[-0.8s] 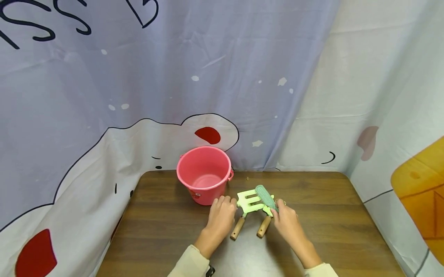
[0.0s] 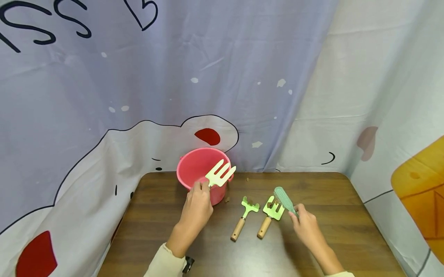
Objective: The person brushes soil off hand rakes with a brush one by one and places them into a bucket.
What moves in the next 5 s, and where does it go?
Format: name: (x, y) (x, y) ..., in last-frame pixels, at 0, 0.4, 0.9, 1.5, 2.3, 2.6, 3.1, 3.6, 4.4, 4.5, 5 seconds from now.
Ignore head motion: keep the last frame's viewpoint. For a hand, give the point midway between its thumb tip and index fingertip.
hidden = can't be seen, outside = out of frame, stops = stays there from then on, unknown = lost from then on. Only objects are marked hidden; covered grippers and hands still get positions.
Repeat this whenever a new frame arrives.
green garden fork with wooden handle: (210, 182) (200, 178) (198, 176) (203, 177) (204, 184) (205, 186) (204, 188) (204, 188) (201, 187) stops
left hand: (208, 189) (198, 187) (197, 183) (200, 177) (203, 180) (201, 180) (201, 181) (201, 179) (209, 173) (211, 174) (224, 182)

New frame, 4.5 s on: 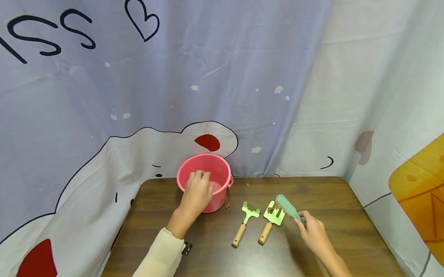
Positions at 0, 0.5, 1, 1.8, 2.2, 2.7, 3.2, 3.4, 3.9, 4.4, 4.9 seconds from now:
small green hand rake with wooden handle: (244, 223) (244, 223) (244, 223) (244, 223) (245, 223) (245, 223) (244, 223) (244, 222) (239, 222) (238, 222) (236, 220)
left hand: (211, 179) (224, 186) (238, 203) (244, 220) (246, 222) (244, 224) (242, 226) (240, 225) (235, 225) (236, 221) (231, 216)
right hand: (294, 215) (294, 215) (293, 216) (292, 218) (291, 220) (292, 220) (292, 221) (293, 221) (291, 223) stops

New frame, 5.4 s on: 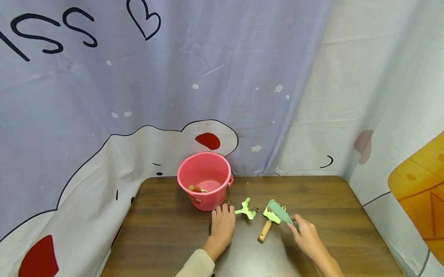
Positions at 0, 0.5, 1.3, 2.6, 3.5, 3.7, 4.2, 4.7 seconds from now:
green scrubbing brush: (282, 213) (276, 211) (262, 207) (261, 207) (267, 204) (275, 201) (266, 205) (258, 209)
small green hand rake with wooden handle: (236, 212) (237, 208) (242, 206) (244, 206) (242, 206) (238, 207) (240, 206) (242, 205)
right hand: (287, 220) (281, 218) (268, 213) (268, 214) (275, 211) (280, 211) (273, 211) (264, 216)

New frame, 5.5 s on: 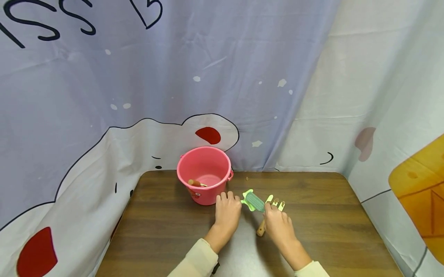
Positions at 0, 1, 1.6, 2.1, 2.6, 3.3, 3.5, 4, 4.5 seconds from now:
green scrubbing brush: (258, 204) (265, 200) (262, 201) (256, 205) (257, 204) (260, 202) (267, 200) (258, 202) (258, 204)

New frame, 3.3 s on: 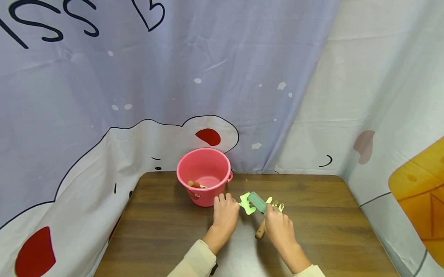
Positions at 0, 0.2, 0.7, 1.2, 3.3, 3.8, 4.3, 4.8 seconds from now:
green scrubbing brush: (259, 204) (266, 202) (257, 204) (258, 205) (275, 197) stops
right hand: (267, 212) (271, 208) (264, 212) (264, 214) (280, 204) stops

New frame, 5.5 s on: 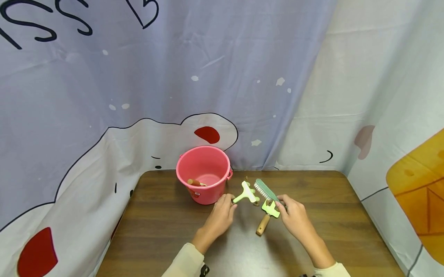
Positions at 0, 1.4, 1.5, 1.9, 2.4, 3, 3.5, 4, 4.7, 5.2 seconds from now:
right hand: (275, 200) (270, 206) (273, 206) (273, 202) (272, 206) (276, 203) (278, 204) (278, 203) (279, 200) (267, 207)

